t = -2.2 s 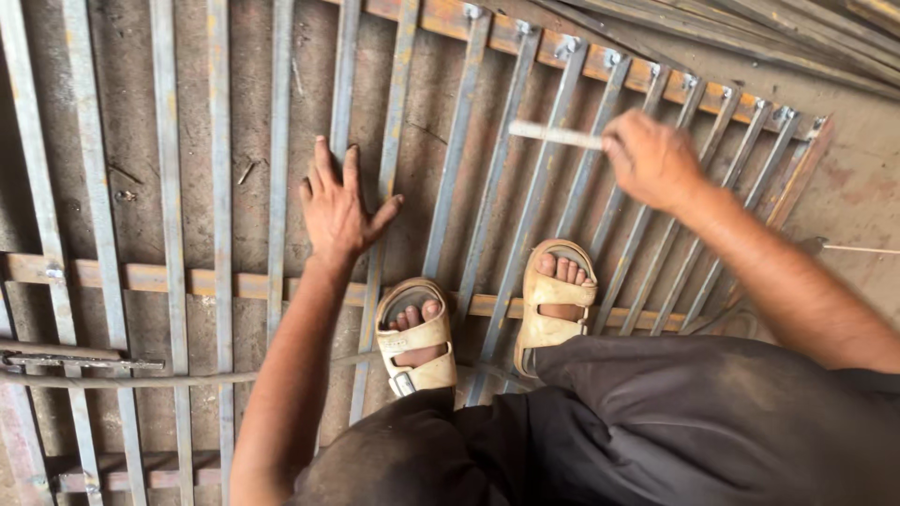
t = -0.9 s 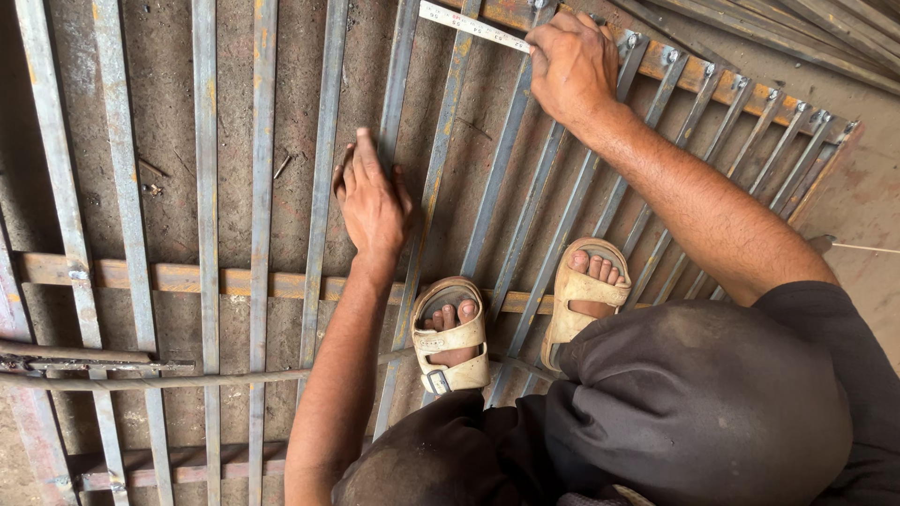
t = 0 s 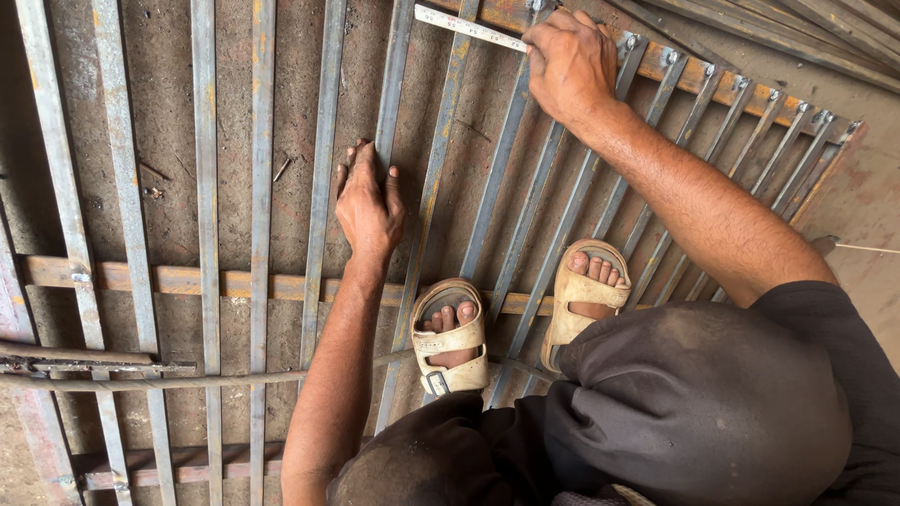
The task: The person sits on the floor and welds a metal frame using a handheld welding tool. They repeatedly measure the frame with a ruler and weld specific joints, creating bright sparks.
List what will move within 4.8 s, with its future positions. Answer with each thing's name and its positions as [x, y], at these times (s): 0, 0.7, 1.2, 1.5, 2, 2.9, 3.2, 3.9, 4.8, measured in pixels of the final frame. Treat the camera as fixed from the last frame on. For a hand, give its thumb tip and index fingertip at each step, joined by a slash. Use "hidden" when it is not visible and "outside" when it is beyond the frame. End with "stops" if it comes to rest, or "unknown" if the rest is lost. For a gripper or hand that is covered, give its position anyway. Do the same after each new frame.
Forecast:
white measuring ruler strip: [472, 29] [471, 28] [471, 27] [472, 28] [549, 42] [565, 46] [545, 55] [528, 49] [528, 53]
left hand: [390, 168]/[367, 139] [389, 170]/[366, 141] [399, 172]/[368, 143] [405, 172]/[366, 143] [403, 174]/[361, 145] [474, 208]/[417, 151] [475, 209]/[436, 163] [479, 206]/[440, 168] [478, 209]/[444, 178]
right hand: [521, 38]/[519, 30] [523, 40]/[520, 30] [523, 40]/[521, 29] [522, 38]/[519, 30] [589, 61]/[584, 49] [610, 74]/[607, 67] [589, 77]/[585, 70] [574, 70]/[572, 65] [572, 79]/[570, 72]

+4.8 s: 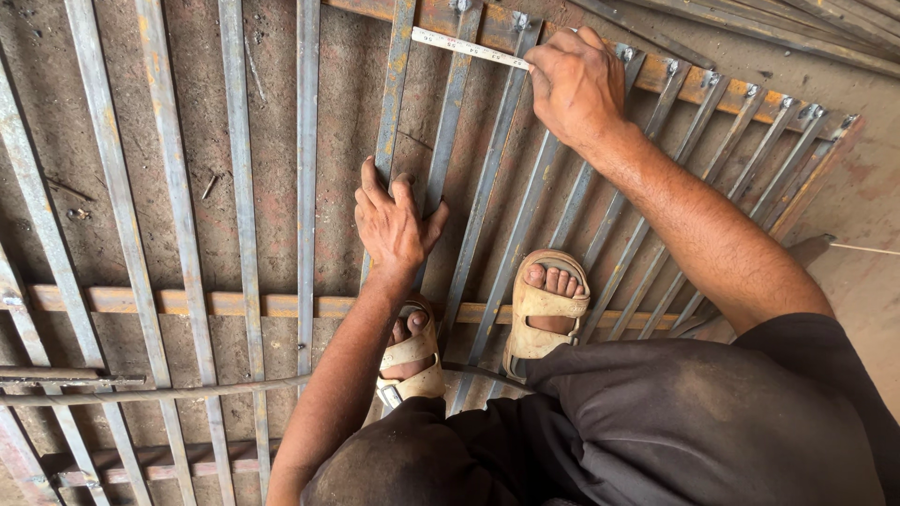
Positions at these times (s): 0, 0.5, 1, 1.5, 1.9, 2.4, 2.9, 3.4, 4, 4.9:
white measuring ruler strip: [472, 49] [472, 48] [473, 47] [499, 174] [499, 174] [499, 174] [483, 156] [479, 62] [481, 48] [471, 45]
grey welding electrode holder: [807, 252] [807, 252] [807, 252] [809, 265] [809, 274] [816, 249] stops
rust-spotted square steel bar: [384, 159] [384, 156] [385, 155] [367, 178] [341, 157] [361, 155] [373, 150] [377, 155] stops
left hand: [442, 209]/[405, 177] [443, 206]/[406, 177] [444, 206]/[407, 178] [418, 215]/[373, 186] [386, 206]/[333, 174] [420, 201]/[383, 172] [435, 202]/[400, 177] [440, 206]/[408, 180] stops
right hand: [535, 71]/[532, 63] [535, 68]/[534, 61] [538, 68]/[536, 62] [617, 173]/[620, 163] [767, 266]/[795, 283] [648, 161]/[650, 160] [534, 177]/[543, 159] [545, 89]/[549, 86] [550, 73]/[552, 68] [541, 72]/[546, 69]

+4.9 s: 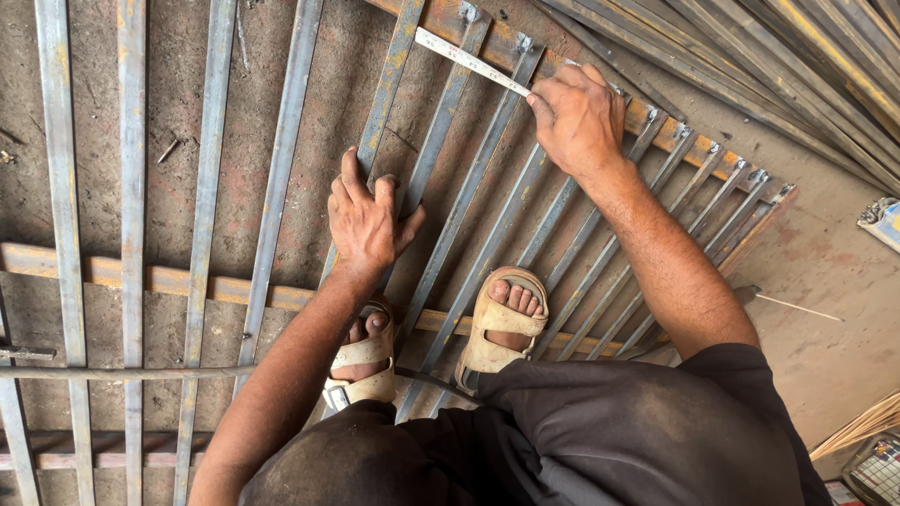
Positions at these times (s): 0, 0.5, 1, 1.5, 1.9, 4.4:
white measuring ruler strip: [472, 63] [472, 64] [473, 64] [472, 62] [452, 145] [424, 186]
rust-spotted square steel bar: [366, 155] [364, 156] [363, 158] [363, 157] [346, 162] [401, 77]
left hand: [418, 214]/[389, 182] [417, 213]/[385, 184] [418, 211]/[386, 183] [417, 213]/[385, 186] [405, 216]/[369, 187] [442, 155]/[416, 119]
right hand: [531, 100]/[536, 98] [531, 101]/[537, 99] [532, 99]/[536, 96] [530, 99]/[535, 97] [516, 168]/[511, 168] outside

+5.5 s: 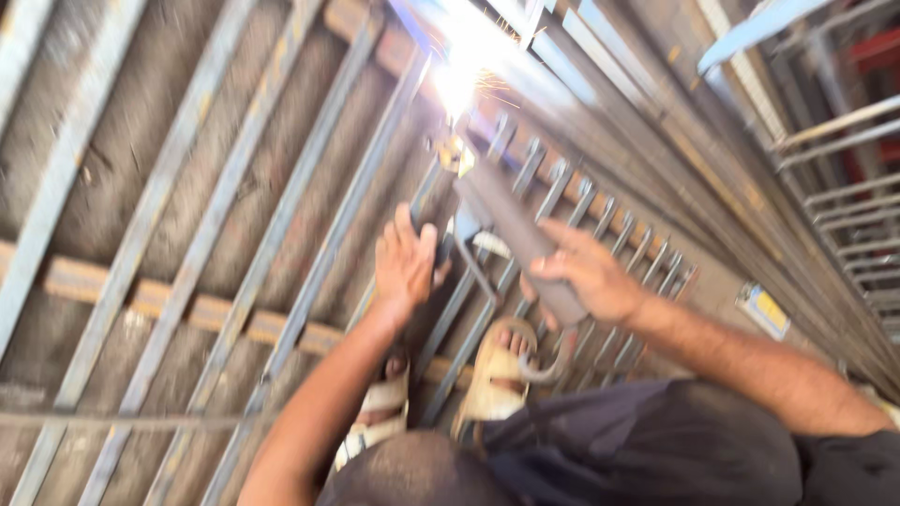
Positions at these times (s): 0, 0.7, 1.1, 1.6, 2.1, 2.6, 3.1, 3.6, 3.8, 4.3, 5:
grey welding electrode holder: [509, 228] [498, 227] [489, 228] [476, 228] [470, 227] [476, 220] [480, 212] [734, 204] [745, 307] [650, 370] [662, 349]
blue-grey square steel bar: [349, 204] [349, 204] [349, 204] [349, 204] [349, 204] [349, 204] [349, 204] [349, 204] [349, 204] [340, 183] [350, 184]
left hand: [445, 265]/[428, 237] [450, 260]/[428, 232] [452, 262]/[432, 239] [456, 261]/[435, 238] [456, 264]/[437, 239] [458, 261]/[436, 241] [457, 264]/[436, 240] [436, 246]/[404, 213] [399, 230]/[354, 177] [370, 228]/[321, 166] [384, 230]/[340, 168]
right hand: [540, 262]/[515, 235] [525, 268]/[507, 241] [518, 266]/[502, 240] [497, 261]/[491, 232] [495, 260]/[493, 231] [500, 253]/[494, 233] [502, 243]/[490, 222] [694, 229]/[715, 218] [724, 294]/[734, 295] [659, 353]/[664, 353] [498, 253]/[501, 243]

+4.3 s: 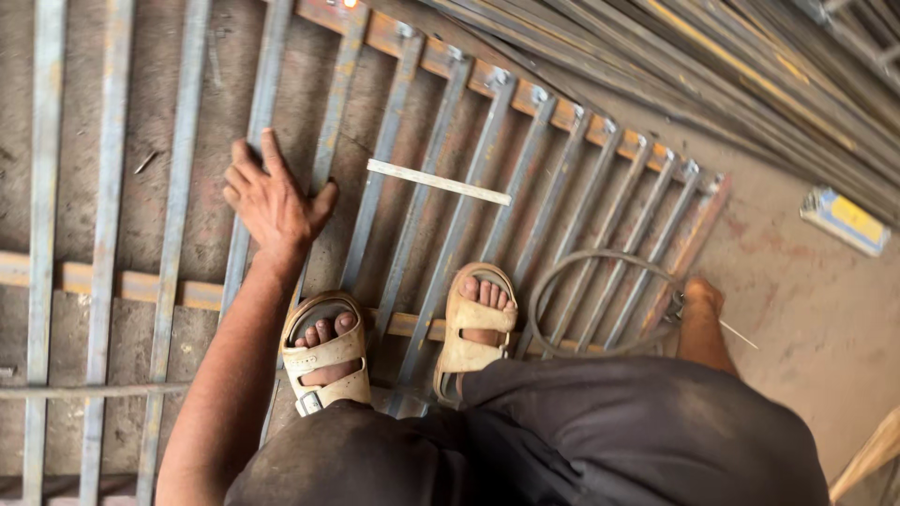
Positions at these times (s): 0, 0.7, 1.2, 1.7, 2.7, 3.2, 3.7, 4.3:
white measuring ruler strip: [439, 181] [439, 166] [373, 52] [377, 53] [377, 54] [378, 54] [377, 54] [381, 97]
grey welding electrode holder: [683, 305] [685, 278] stops
blue-grey square steel bar: [257, 141] [263, 138] [268, 142] [276, 144] stops
left hand: [331, 188]/[260, 129] [347, 188]/[280, 129] [357, 198]/[293, 138] [360, 207]/[300, 152] stops
right hand: [701, 285]/[709, 285] [472, 194]/[475, 182] [423, 76]/[424, 75] [434, 82]/[435, 78] [436, 85]/[438, 85] [436, 88]/[439, 86] [436, 89]/[440, 88] [436, 131]/[439, 131]

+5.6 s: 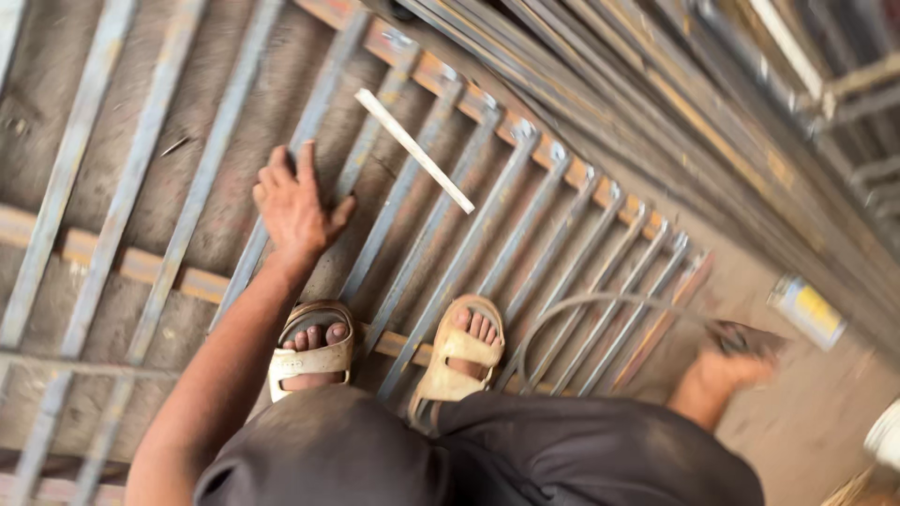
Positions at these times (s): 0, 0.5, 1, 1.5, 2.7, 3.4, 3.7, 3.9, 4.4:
grey welding electrode holder: [742, 342] [484, 138] [318, 148] [316, 124] [310, 125] [303, 122] [305, 119] [302, 118] [418, 79]
blue-grey square steel bar: [298, 148] [328, 145] [354, 149] [359, 148] [362, 150] [361, 150] [361, 150] [361, 150] [351, 147]
left hand: [353, 204]/[306, 141] [376, 200]/[334, 137] [394, 205]/[357, 144] [399, 204]/[362, 145] [400, 204]/[364, 145] [399, 207]/[365, 148] [401, 206]/[366, 148] [401, 206]/[365, 148] [391, 203]/[353, 145]
right hand: [774, 333]/[754, 323] [572, 199]/[556, 133] [405, 189]/[403, 141] [419, 155]/[405, 127] [402, 162]/[397, 137] [395, 156]/[395, 132] [397, 153]/[395, 130] [397, 152]/[394, 129] [492, 143]/[502, 91]

